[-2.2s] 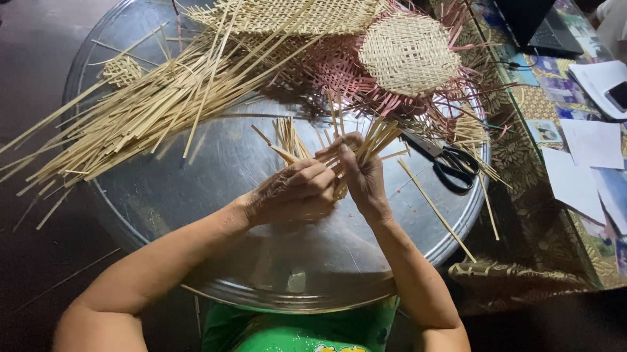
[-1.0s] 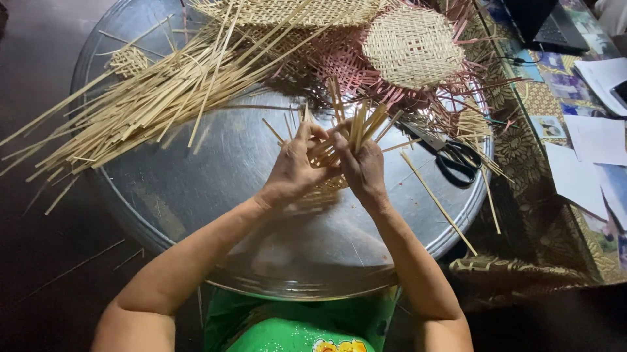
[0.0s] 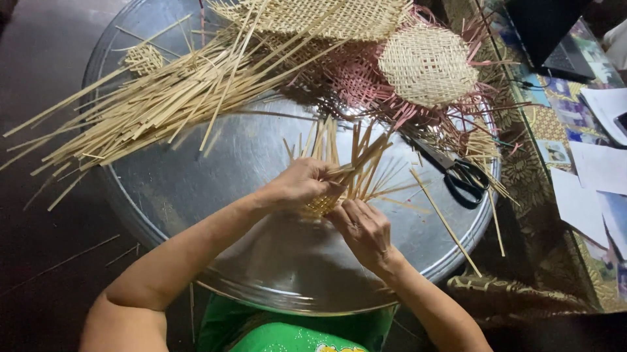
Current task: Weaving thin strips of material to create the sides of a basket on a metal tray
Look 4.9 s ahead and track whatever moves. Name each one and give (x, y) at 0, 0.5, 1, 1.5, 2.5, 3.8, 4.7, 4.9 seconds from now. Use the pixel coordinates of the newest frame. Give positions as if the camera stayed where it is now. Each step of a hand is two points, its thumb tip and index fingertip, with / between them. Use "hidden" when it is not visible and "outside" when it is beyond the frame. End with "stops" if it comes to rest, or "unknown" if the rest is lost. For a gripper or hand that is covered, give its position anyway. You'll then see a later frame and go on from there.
right hand: (329, 212)/(338, 214) (367, 201)/(372, 204) (369, 194)/(358, 191) (359, 190)/(351, 185) (345, 197)/(345, 168) (344, 182)/(342, 180) (354, 183)/(361, 190) (350, 180)/(357, 184)

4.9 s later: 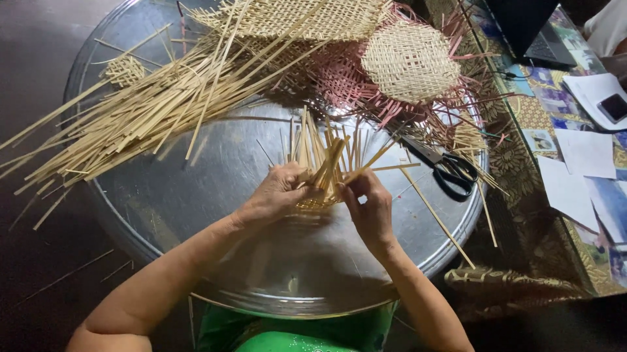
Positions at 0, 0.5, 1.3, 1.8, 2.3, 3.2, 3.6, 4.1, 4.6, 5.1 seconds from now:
small partly woven straw basket: (318, 192) (314, 197) (316, 203) (319, 201) (321, 201) (321, 200) (319, 201) stops
left hand: (321, 191)/(314, 196) (320, 192)/(315, 198) (319, 187)/(314, 203) (325, 200)/(317, 209) (325, 200)/(320, 206) (331, 203)/(329, 206) (325, 203)/(323, 203) (322, 203)/(323, 204) (328, 206)/(329, 209) (329, 201)/(332, 202)
right hand: (337, 183)/(344, 186) (341, 190)/(334, 195) (348, 201)/(344, 209) (342, 205)/(339, 203) (350, 198)/(340, 187) (336, 212)/(340, 204) (335, 214)/(338, 202) (343, 220)/(348, 219) (350, 219)/(352, 233) (360, 213)/(351, 217)

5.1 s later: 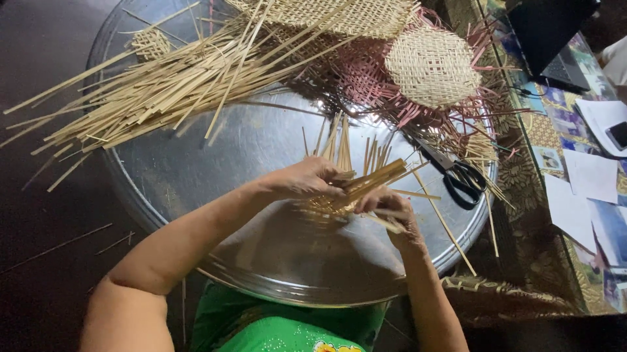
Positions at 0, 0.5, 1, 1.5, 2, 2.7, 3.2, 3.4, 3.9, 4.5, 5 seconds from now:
small partly woven straw basket: (333, 196) (332, 196) (338, 196) (342, 194) stops
left hand: (346, 194)/(349, 195) (337, 196)/(337, 194) (352, 197)/(355, 194) (354, 195)/(360, 193) (356, 195)/(357, 193) (360, 198)/(357, 197) (363, 195)/(345, 192) (365, 195)/(346, 192) (369, 191)/(350, 191) stops
right hand: (378, 209)/(366, 212) (366, 197)/(359, 196) (357, 206)/(365, 200) (367, 194)/(370, 197) (360, 193)/(370, 195) (368, 190)/(366, 196) (374, 183)/(378, 184) (378, 182)/(382, 183) (368, 190)/(372, 182) (380, 182)/(381, 182) (383, 178)/(382, 172)

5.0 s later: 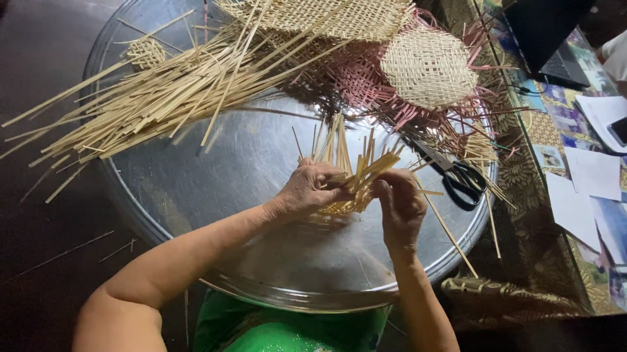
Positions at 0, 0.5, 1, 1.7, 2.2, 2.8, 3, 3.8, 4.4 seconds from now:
left hand: (361, 192)/(347, 193) (360, 195)/(349, 196) (358, 194)/(342, 197) (357, 196)/(350, 194) (361, 197)/(347, 197) (368, 200)/(349, 200) (367, 201)/(350, 199) (360, 204)/(348, 202) (368, 205)/(357, 205)
right hand: (378, 181)/(377, 176) (380, 177)/(388, 176) (378, 182)/(380, 185) (366, 186)/(371, 174) (373, 191)/(381, 192) (375, 192)/(386, 193) (373, 188)/(384, 187) (362, 201)/(368, 194) (370, 202)/(371, 199)

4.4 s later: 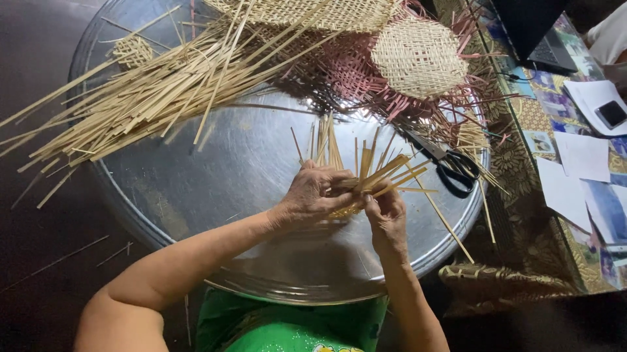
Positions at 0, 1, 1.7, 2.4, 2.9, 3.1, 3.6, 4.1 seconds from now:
left hand: (364, 195)/(353, 196) (352, 187)/(343, 201) (335, 176)/(328, 176) (338, 176)/(328, 168) (340, 178)/(332, 170) (341, 178)/(331, 177) (346, 176)/(340, 173) (343, 185)/(334, 181)
right hand: (366, 192)/(366, 190) (358, 201)/(387, 175) (329, 217)/(340, 174) (338, 205)/(350, 192) (328, 208)/(348, 184) (329, 206)/(340, 189) (330, 208)/(345, 193) (341, 220)/(351, 178)

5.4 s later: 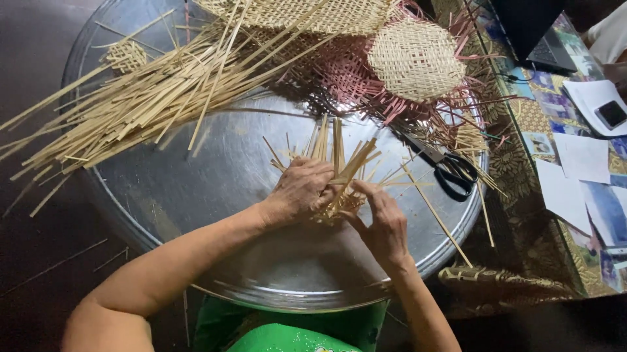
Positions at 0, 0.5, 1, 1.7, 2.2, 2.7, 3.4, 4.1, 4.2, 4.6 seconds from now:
small partly woven straw basket: (332, 196) (334, 190) (333, 175) (321, 170) (336, 175) (330, 173) (327, 176) stops
left hand: (332, 189)/(325, 185) (339, 190)/(327, 187) (327, 157)/(324, 157) (291, 143)/(311, 146) (320, 175)/(328, 163) (330, 170)/(323, 162) (321, 164)/(310, 169) (332, 173)/(327, 171) (329, 173)/(326, 170) (329, 176)/(323, 174)
right hand: (340, 213)/(354, 181) (340, 212)/(353, 185) (346, 195)/(378, 152) (330, 188)/(361, 147) (350, 188)/(380, 159) (341, 188)/(365, 159) (342, 185)/(364, 166) (337, 193)/(349, 173) (336, 193)/(350, 168) (356, 183)/(366, 156)

